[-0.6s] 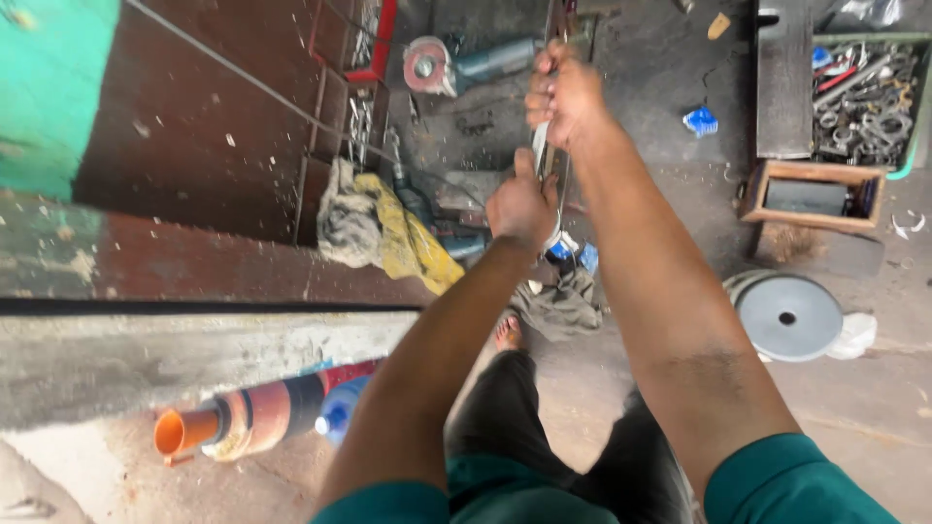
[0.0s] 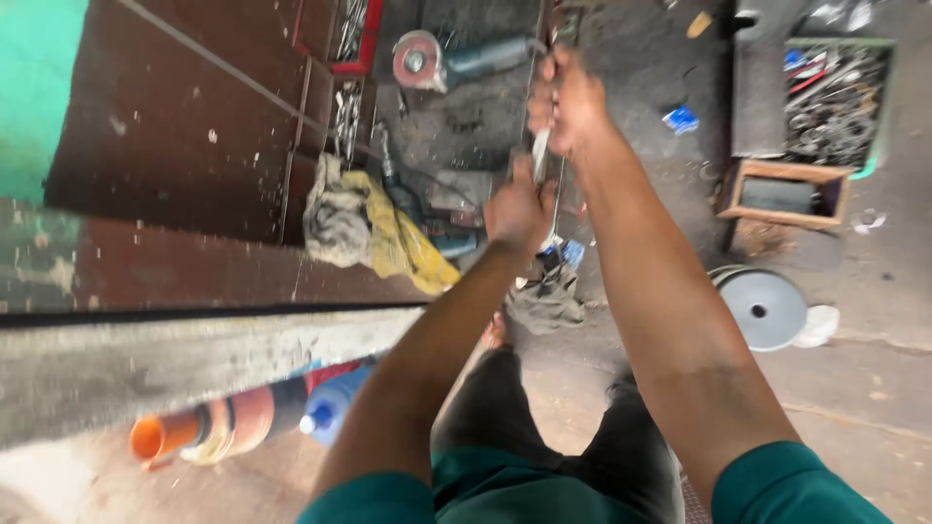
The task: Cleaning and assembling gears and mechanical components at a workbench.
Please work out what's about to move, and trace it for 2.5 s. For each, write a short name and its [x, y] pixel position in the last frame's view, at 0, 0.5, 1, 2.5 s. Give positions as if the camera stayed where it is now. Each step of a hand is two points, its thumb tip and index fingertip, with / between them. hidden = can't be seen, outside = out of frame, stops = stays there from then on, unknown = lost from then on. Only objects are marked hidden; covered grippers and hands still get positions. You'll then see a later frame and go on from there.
angle grinder: [457, 61] [457, 61] [457, 61] outside
round metal gear hub with flat lever arm: [537, 160] [509, 147] [524, 204] [435, 164]
flat metal hand tool: [555, 73] [553, 41] [715, 77] hidden
left hand: [549, 184]/[526, 169] [511, 148]/[505, 118] [492, 225]/[485, 227] [488, 158]/[474, 136]
right hand: [557, 47]/[554, 78] [546, 44]/[536, 61] [706, 80]/[689, 84] [556, 16]/[560, 5]

